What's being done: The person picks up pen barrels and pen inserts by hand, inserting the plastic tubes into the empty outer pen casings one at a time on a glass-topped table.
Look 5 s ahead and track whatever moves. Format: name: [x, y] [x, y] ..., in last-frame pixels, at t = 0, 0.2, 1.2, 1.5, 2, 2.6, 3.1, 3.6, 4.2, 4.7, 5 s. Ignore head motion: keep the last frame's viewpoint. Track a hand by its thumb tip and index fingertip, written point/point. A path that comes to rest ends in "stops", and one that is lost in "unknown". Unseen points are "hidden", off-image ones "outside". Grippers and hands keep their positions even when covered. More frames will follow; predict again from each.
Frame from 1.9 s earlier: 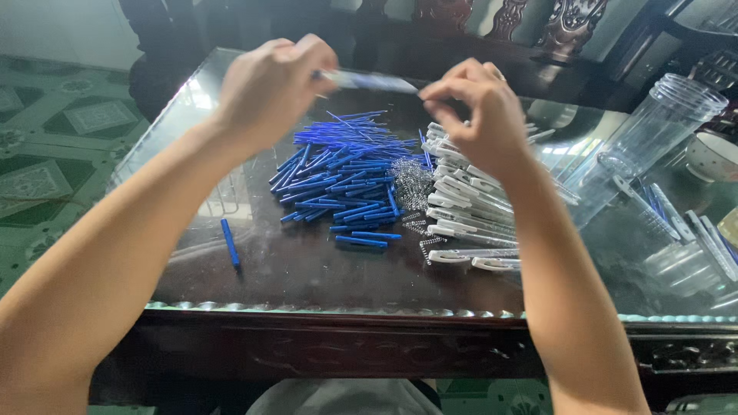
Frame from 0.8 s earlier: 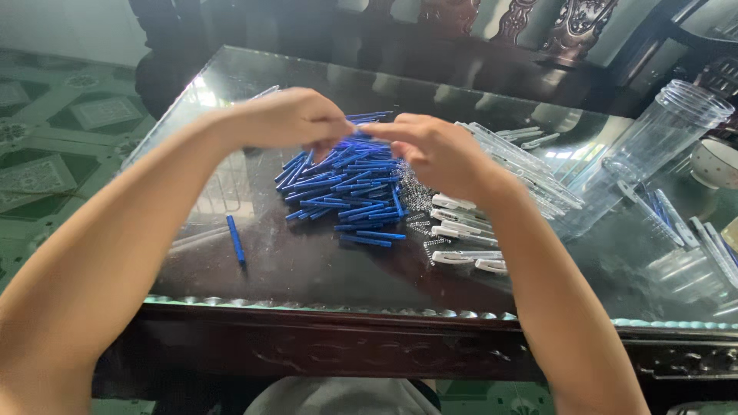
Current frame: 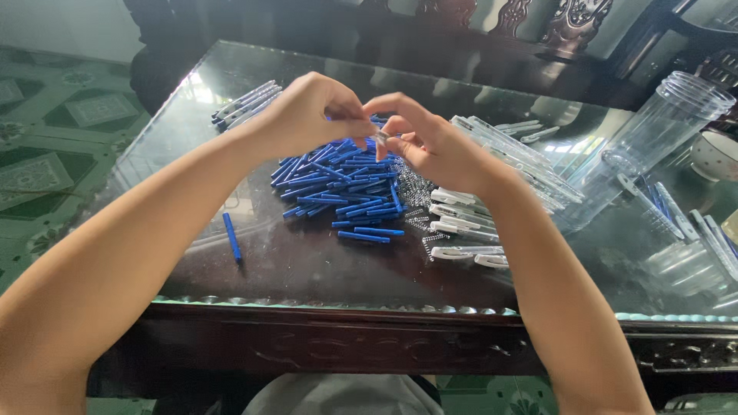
clear and white pen barrel: [404, 141] [411, 139] [488, 126] [487, 131] [489, 122] hidden hidden hidden hidden hidden hidden
clear and white pen barrel: hidden hidden hidden hidden [275, 116] [377, 121] [410, 133] [460, 112] [423, 129] [463, 136] [485, 123]
left hand: [378, 129]/[371, 140] [368, 114]/[359, 125] [281, 126]/[255, 119] [271, 127]/[245, 118] [272, 131]/[254, 122] [378, 135]/[366, 113] [374, 135]/[351, 139] [332, 92]/[319, 116] [370, 116]/[368, 134] [324, 95]/[296, 123] [300, 110]/[278, 102]
right hand: [398, 142]/[364, 113] [401, 142]/[374, 125] [454, 140]/[445, 131] [453, 151]/[437, 142] [480, 127]/[473, 115] [383, 126]/[374, 127] [391, 141]/[383, 138] [445, 115]/[413, 101] [406, 129]/[370, 102] [440, 143]/[422, 143] [456, 148]/[430, 151]

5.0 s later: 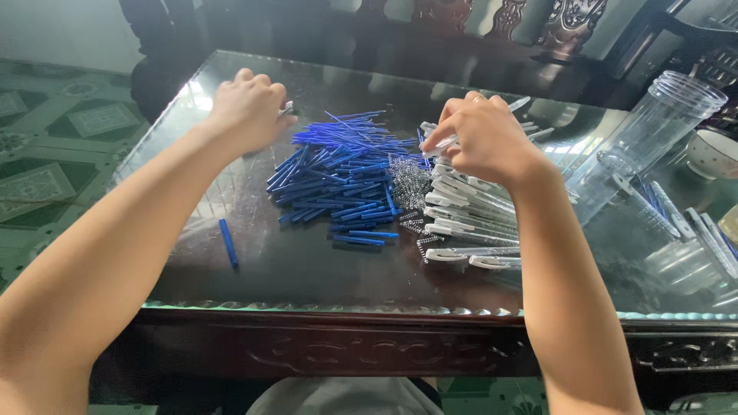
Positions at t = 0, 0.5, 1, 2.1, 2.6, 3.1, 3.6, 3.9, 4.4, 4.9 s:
clear and white pen barrel: hidden hidden hidden [274, 118] [373, 112] [392, 117] [401, 129] [402, 128] [450, 118] [455, 119]
short blue plastic tube: hidden hidden hidden hidden hidden [365, 113] [356, 112] [351, 112] [342, 112] [332, 160]
left hand: [297, 117]/[275, 109] [267, 135]/[257, 130] [256, 127]/[249, 122] [253, 122]/[248, 123] [375, 112]/[358, 96] [369, 117]/[356, 111] [365, 124]/[351, 148] [367, 111]/[359, 150] [324, 106]/[322, 136] [331, 157]/[328, 157]
right hand: [450, 151]/[426, 154] [453, 135]/[439, 118] [443, 124]/[435, 108] [433, 126]/[425, 105] [385, 120]/[371, 98] [389, 121]/[372, 106] [383, 137]/[367, 119] [374, 134]/[361, 114] [424, 118]/[402, 107] [437, 119]/[410, 106]

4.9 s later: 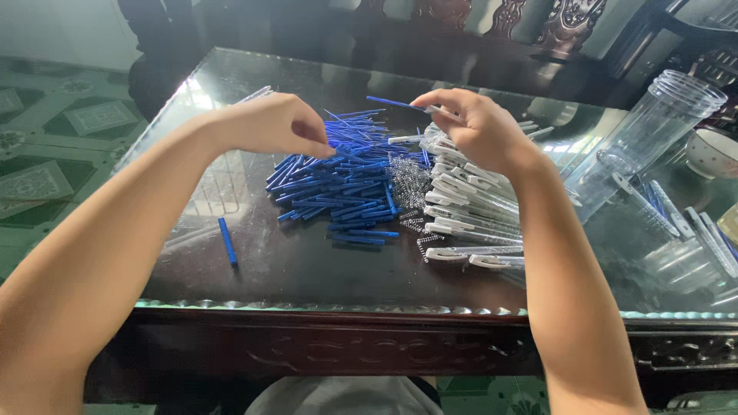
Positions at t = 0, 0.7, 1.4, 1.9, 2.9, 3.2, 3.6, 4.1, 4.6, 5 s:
clear and white pen barrel: [455, 118] [429, 133] [472, 135] [454, 128] hidden hidden hidden hidden hidden hidden
clear and white pen barrel: hidden hidden hidden hidden [325, 79] [380, 122] [398, 136] [398, 134] [402, 142] [431, 131]
left hand: [331, 156]/[328, 156] [344, 122]/[345, 128] [323, 124]/[307, 93] [259, 129]/[232, 103] [302, 97]/[285, 91] [372, 127]/[361, 118] [357, 140]/[349, 138] [348, 135]/[351, 136] [347, 136]/[332, 159] [331, 144]/[327, 161]
right hand: [437, 117]/[411, 104] [403, 135]/[378, 129] [441, 157]/[426, 147] [433, 123]/[426, 113] [419, 120]/[418, 78] [371, 134]/[370, 134] [388, 139]/[383, 137] [382, 137]/[378, 133] [383, 150]/[371, 134] [420, 131]/[383, 125]

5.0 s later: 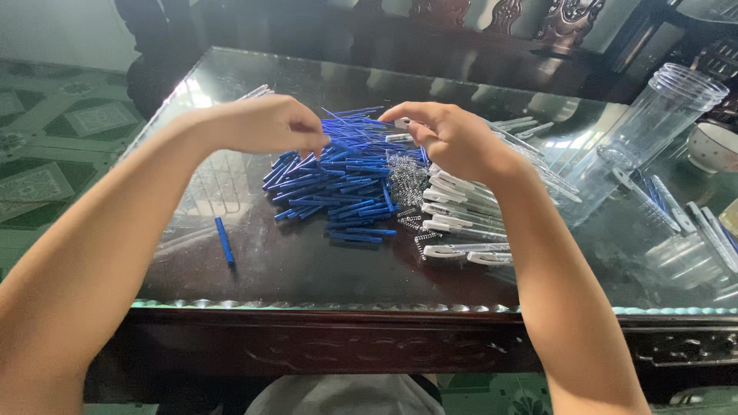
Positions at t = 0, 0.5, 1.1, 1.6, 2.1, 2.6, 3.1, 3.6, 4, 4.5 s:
clear and white pen barrel: [427, 128] [438, 131] [467, 124] [464, 118] hidden hidden hidden hidden hidden hidden
clear and white pen barrel: hidden hidden hidden hidden [251, 113] [374, 109] [384, 130] [391, 128] [418, 133] [427, 114]
left hand: [327, 142]/[323, 159] [336, 113]/[328, 128] [290, 95]/[268, 92] [235, 127]/[221, 127] [205, 123]/[215, 130] [352, 109]/[343, 104] [343, 138]/[329, 139] [344, 96]/[313, 145] [326, 138]/[321, 155] [371, 156]/[364, 157]
right hand: [416, 128]/[378, 123] [425, 139]/[391, 130] [435, 148]/[417, 143] [446, 118]/[436, 109] [439, 116]/[434, 106] [379, 118]/[371, 82] [383, 125]/[381, 138] [389, 130]/[355, 106] [404, 141]/[381, 119] [390, 139]/[376, 145]

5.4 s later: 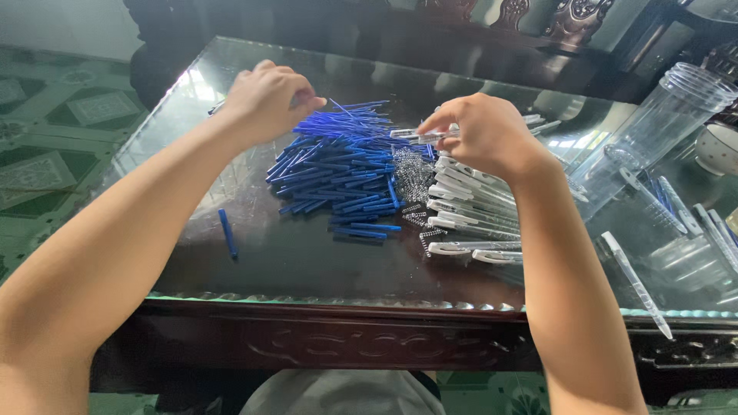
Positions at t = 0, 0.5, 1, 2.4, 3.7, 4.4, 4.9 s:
clear and white pen barrel: [475, 129] [463, 121] hidden hidden hidden hidden hidden
clear and white pen barrel: hidden [250, 103] [331, 80] [435, 114] [458, 128] [471, 121] hidden
clear and white pen barrel: hidden hidden hidden hidden hidden [247, 100] [297, 65]
left hand: [325, 102]/[307, 107] [231, 110]/[219, 116] [313, 85]/[301, 73] [325, 105]/[319, 124] [324, 103]/[327, 109] [238, 112]/[221, 111] [275, 85]/[255, 85]
right hand: [444, 148]/[420, 136] [442, 126]/[435, 117] [418, 109]/[426, 64] [420, 112]/[398, 102] [457, 139]/[409, 135] [455, 118]/[450, 119] [433, 104]/[430, 74]

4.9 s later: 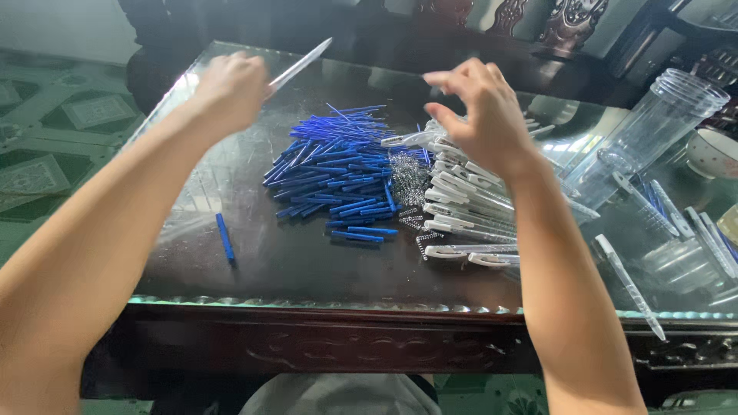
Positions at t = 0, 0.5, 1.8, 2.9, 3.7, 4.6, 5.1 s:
clear and white pen barrel: [294, 69] [390, 115] [403, 125] [407, 140] [455, 125] [483, 121] [501, 105]
thin blue ink refill: hidden hidden hidden hidden [401, 116] [317, 109] [300, 108]
left hand: [273, 90]/[253, 89] [357, 124]/[347, 105] [362, 119]/[352, 147] [358, 133]/[336, 151] [337, 149]/[317, 139] [304, 111]/[293, 119] [278, 87]/[289, 90]
right hand: [429, 109]/[426, 78] [391, 117]/[388, 113] [387, 129]/[365, 117] [392, 151]/[358, 134] [443, 127]/[405, 121] [474, 144]/[426, 121] [485, 92]/[485, 107]

